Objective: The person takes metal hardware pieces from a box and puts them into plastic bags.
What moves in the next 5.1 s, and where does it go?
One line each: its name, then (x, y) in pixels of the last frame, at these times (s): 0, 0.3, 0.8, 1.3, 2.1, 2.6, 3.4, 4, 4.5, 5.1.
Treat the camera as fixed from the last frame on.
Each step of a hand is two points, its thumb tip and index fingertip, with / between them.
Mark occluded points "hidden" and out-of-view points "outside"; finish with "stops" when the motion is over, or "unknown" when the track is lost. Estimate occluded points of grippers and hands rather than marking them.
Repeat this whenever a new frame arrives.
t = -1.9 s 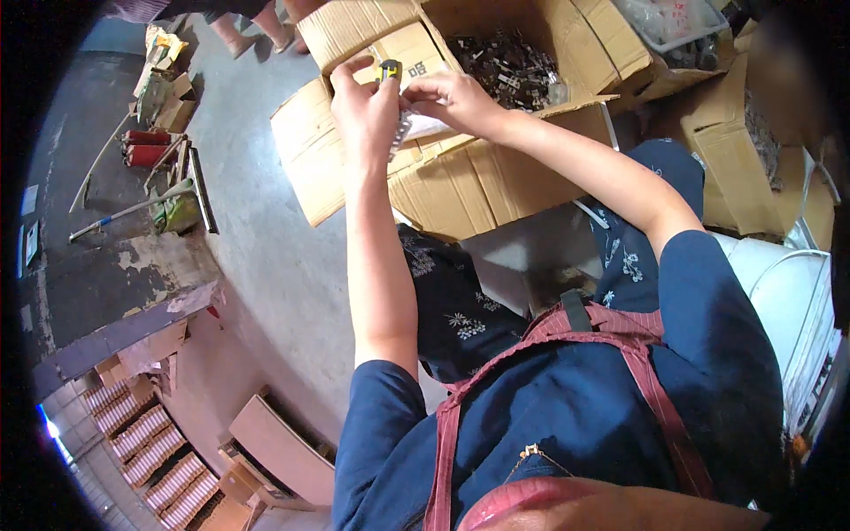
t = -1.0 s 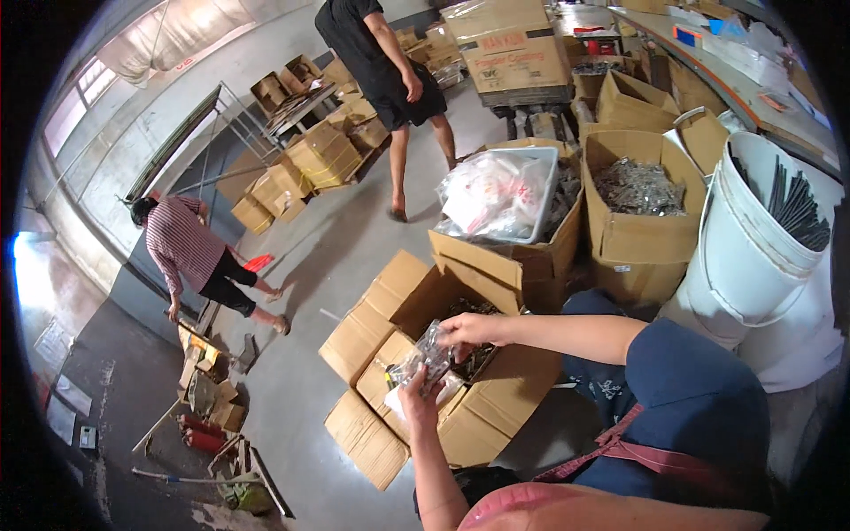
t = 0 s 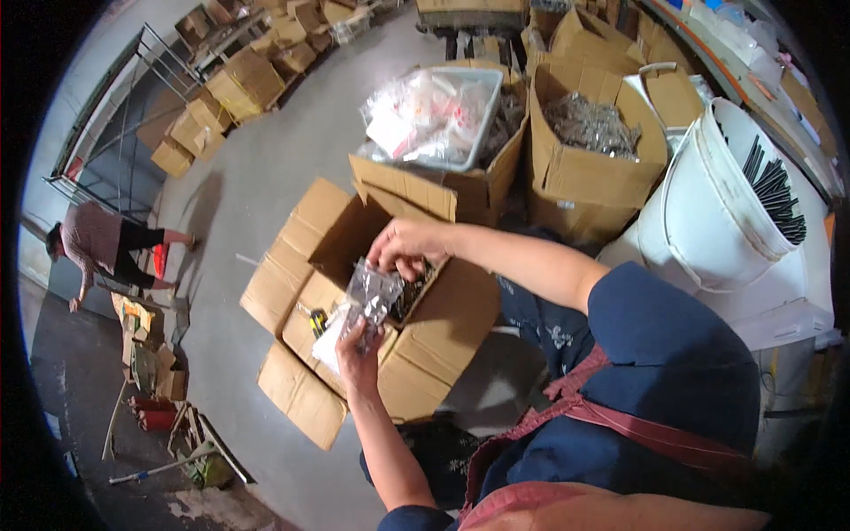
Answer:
clear plastic bag filled with metal hardware: (372, 297) (383, 299) (380, 299) (364, 288) (376, 309) (390, 306) (378, 316) (381, 333) (379, 336) (363, 335)
left hand: (362, 323)/(357, 311) (369, 321)/(367, 308) (376, 318)/(375, 306) (361, 306)/(365, 294) (385, 318)/(376, 302) (383, 309)/(379, 299) (342, 321)/(342, 318) (358, 326)/(356, 324) (364, 330)/(361, 330) (339, 334)/(336, 335)
right hand: (386, 267)/(376, 271) (385, 276)/(385, 282) (379, 272)/(376, 274) (373, 274)/(368, 269) (380, 284)/(381, 281) (378, 284)/(374, 279) (370, 296)/(363, 294) (370, 319)/(363, 310) (377, 325)/(371, 319) (379, 316)/(375, 309)

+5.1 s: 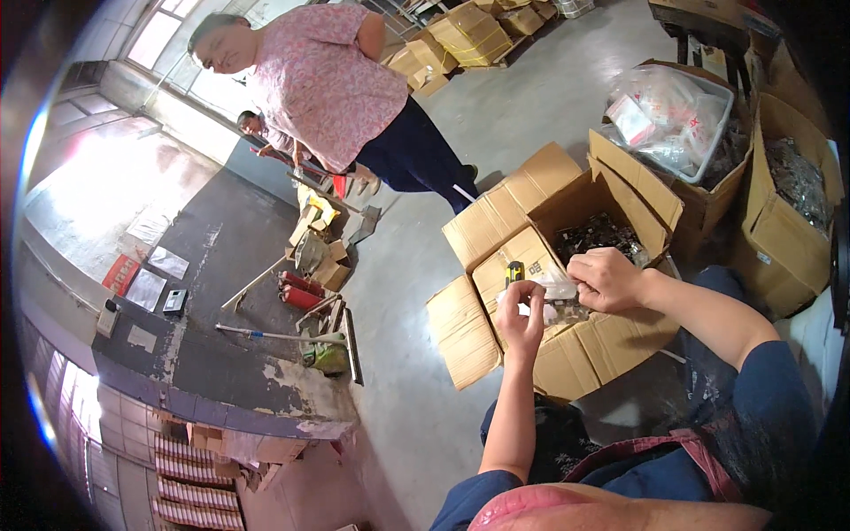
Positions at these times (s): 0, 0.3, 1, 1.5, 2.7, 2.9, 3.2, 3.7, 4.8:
clear plastic bag filled with metal hardware: (559, 299) (556, 297) (553, 297) (543, 302) (562, 295) (576, 278) (578, 266) stops
left hand: (537, 289)/(535, 288) (533, 288)/(529, 286) (525, 279)/(528, 278) (510, 278)/(515, 281) (518, 270)/(526, 269) (524, 264)/(543, 258) (545, 265)/(553, 260) (536, 266)/(548, 260) (543, 264)/(550, 261)
right hand: (582, 287)/(581, 280) (586, 286)/(586, 280) (584, 284)/(586, 279) (575, 286)/(575, 300) (584, 279)/(576, 284) (595, 254)/(588, 257) (598, 248)/(593, 248) (598, 257)/(592, 267) (595, 253)/(587, 257)

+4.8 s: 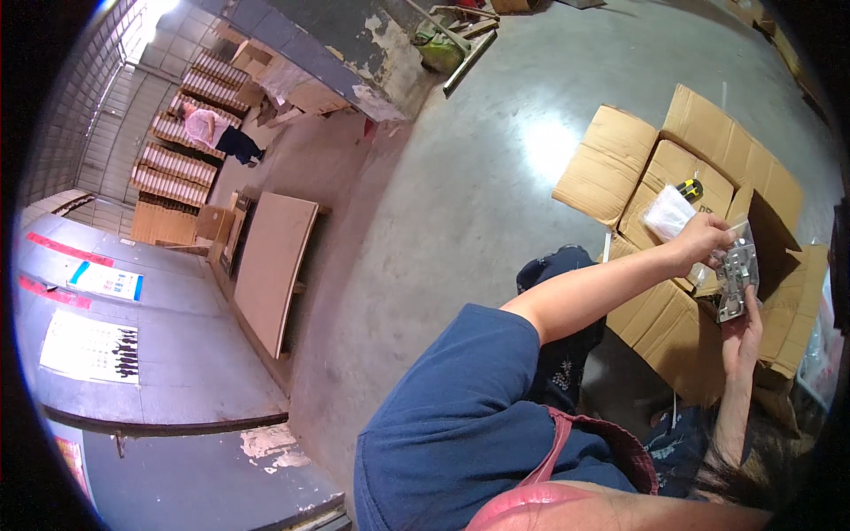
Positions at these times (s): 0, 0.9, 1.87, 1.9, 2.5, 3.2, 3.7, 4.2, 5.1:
clear plastic bag filled with metal hardware: (737, 271) (737, 280) (773, 280) (774, 279) (794, 286) hidden hidden hidden hidden
left hand: (733, 236)/(736, 240) (734, 262)/(739, 250) (715, 269)/(712, 259) (709, 269)/(706, 258) (682, 286)/(690, 259) (697, 285)/(706, 254) (685, 369)/(685, 359) (700, 261)/(697, 256) (720, 255)/(722, 215)
right hand: (752, 290)/(743, 278) (755, 298)/(742, 287) (768, 309)/(771, 291) (766, 306)/(771, 287) (779, 314)/(783, 292) (807, 344)/(817, 339) (728, 333)/(729, 326) (704, 342)/(709, 340) (732, 302)/(746, 291)

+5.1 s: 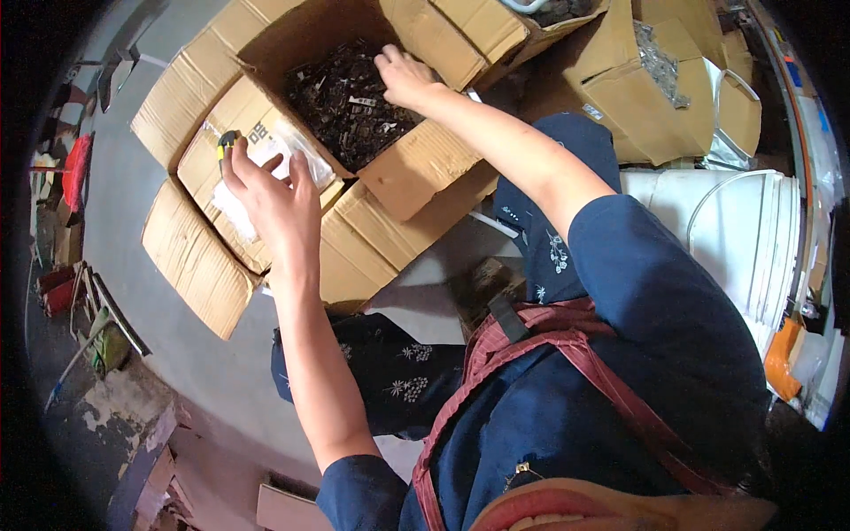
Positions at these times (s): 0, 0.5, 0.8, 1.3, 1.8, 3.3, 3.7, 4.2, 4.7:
empty clear zip bag: hidden (416, 105) (408, 98) (373, 122) (329, 121) (345, 152) (349, 138) (346, 151) (336, 147)
left hand: (297, 151)/(246, 137) (288, 142)/(266, 127) (281, 140)/(275, 128) (344, 124)/(331, 107) (319, 125)/(325, 115) (308, 136)/(297, 135) (330, 135)/(323, 154) (331, 142)/(334, 160) (330, 150)/(329, 156)
right hand: (391, 89)/(385, 65) (399, 85)/(390, 73) (395, 78)/(392, 76) (344, 82)/(373, 89) (346, 116)/(334, 107) (351, 158)/(354, 156) (349, 143)/(360, 135) (352, 171)/(370, 158) (342, 141)/(352, 136)

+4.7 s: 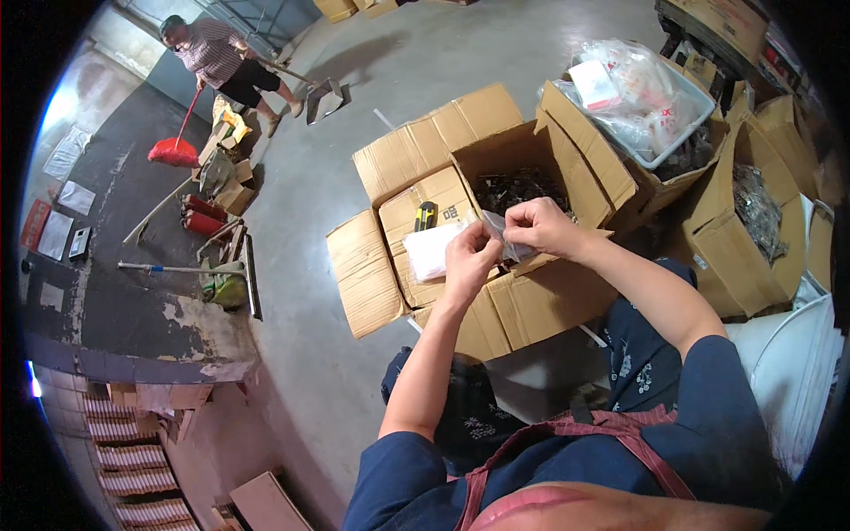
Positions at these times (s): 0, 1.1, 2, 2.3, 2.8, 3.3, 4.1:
empty clear zip bag: (505, 239) (489, 242) (411, 205) (413, 187) (425, 181) (452, 188) (466, 195)
handful of metal hardware pieces: hidden hidden hidden hidden hidden (544, 229) (472, 247)
left hand: (500, 240)/(498, 244) (488, 236)/(485, 224) (400, 224)/(398, 221) (428, 218)/(416, 204) (431, 208)/(426, 196) (447, 212)/(444, 200) (466, 221)/(484, 218)
right hand: (510, 236)/(517, 236) (497, 229)/(492, 223) (563, 242)/(567, 238) (559, 247)/(565, 233) (549, 243)/(556, 234) (549, 237)/(549, 230) (503, 235)/(490, 227)

